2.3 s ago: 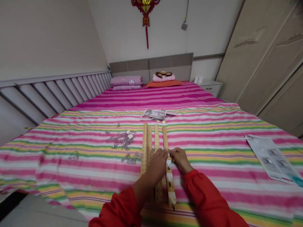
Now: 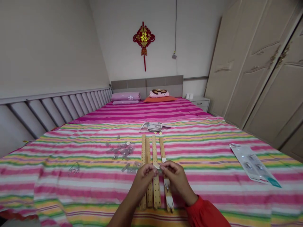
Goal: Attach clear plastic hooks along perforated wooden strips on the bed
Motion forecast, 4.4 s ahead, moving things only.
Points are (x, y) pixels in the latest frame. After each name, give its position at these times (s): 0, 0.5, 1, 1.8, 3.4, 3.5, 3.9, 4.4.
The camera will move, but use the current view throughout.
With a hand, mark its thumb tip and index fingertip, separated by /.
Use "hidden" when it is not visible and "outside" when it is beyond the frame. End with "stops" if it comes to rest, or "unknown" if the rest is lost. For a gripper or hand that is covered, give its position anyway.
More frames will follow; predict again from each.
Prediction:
clear plastic hook with white backing: (157, 167) (163, 163) (165, 156) (163, 152) stops
left hand: (158, 168)/(157, 172) (165, 167)/(166, 171) (163, 154)/(163, 153) (161, 152)/(161, 151) (157, 155)/(162, 151) (141, 145)/(143, 142) (127, 145)/(128, 143) (127, 143)/(127, 142)
right hand: (161, 167)/(161, 167) (165, 162)/(166, 166) (167, 154)/(168, 158) (164, 149)/(167, 153) (165, 149)/(167, 156) stops

